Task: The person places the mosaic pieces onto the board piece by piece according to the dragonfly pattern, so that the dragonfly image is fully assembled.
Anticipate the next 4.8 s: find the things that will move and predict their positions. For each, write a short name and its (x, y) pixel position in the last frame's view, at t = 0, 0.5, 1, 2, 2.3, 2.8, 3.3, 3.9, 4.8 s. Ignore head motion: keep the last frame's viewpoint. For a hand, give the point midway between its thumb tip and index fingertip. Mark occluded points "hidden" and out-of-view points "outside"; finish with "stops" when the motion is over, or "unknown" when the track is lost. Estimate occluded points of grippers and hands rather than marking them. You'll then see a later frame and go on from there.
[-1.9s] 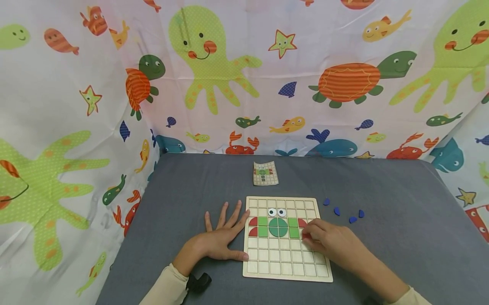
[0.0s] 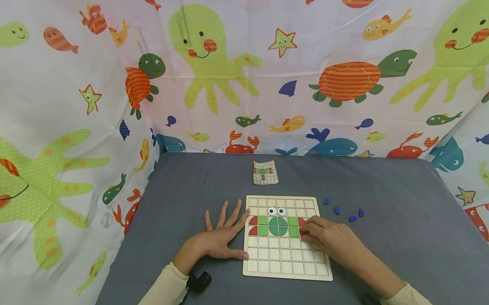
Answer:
blue half-circle mosaic piece: (337, 210) (337, 210) (337, 209) (337, 211) (336, 211) (318, 214) (289, 232) (276, 243) (276, 243)
right hand: (304, 235) (320, 219) (335, 210) (336, 210) (335, 210) (318, 215) (291, 232) (277, 243) (276, 243)

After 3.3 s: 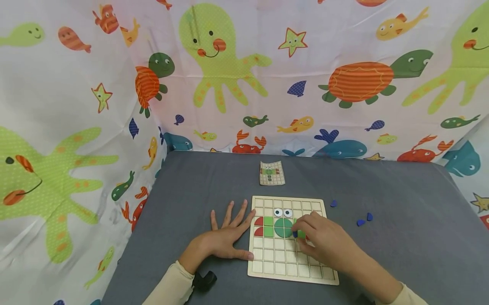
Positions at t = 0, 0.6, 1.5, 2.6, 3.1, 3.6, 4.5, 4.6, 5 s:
blue half-circle mosaic piece: (295, 234) (282, 245) stops
right hand: (297, 235) (283, 244) (281, 244) (282, 248) (290, 243) (323, 227) (369, 221) stops

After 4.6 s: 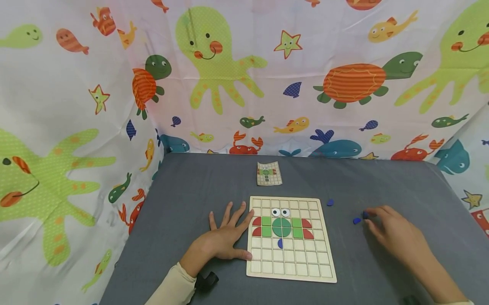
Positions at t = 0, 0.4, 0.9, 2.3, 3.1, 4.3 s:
blue half-circle mosaic piece: (365, 215) (365, 215) (366, 214) (306, 239) (288, 244) (285, 244)
right hand: (365, 219) (364, 217) (363, 217) (307, 239) (288, 244) (286, 244)

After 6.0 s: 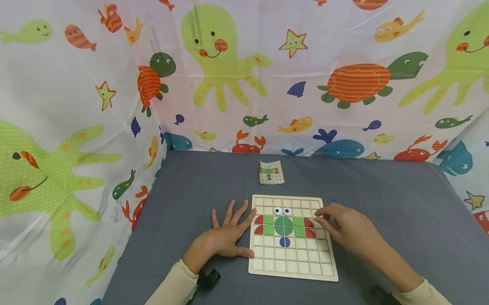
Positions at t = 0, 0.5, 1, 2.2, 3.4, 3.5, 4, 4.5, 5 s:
blue half-circle mosaic piece: hidden hidden (359, 220) (355, 219) (287, 250) (284, 251) stops
right hand: (316, 219) (348, 211) (360, 221) (356, 221) (291, 250) (289, 251) (285, 252) stops

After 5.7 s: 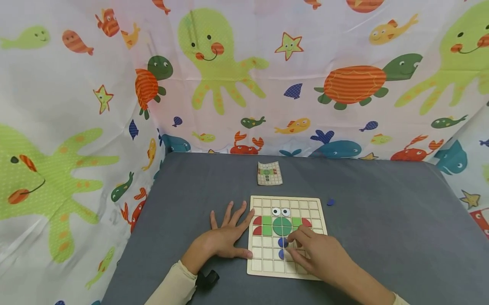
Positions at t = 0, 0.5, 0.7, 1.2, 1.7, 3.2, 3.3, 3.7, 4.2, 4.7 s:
blue half-circle mosaic piece: (331, 202) (331, 202) (331, 202) (332, 201) (332, 200) (295, 243) (293, 248) (289, 254) stops
right hand: (290, 245) (328, 208) (333, 204) (332, 202) (332, 201) (296, 243) (294, 247) (291, 252) (289, 252) (293, 253)

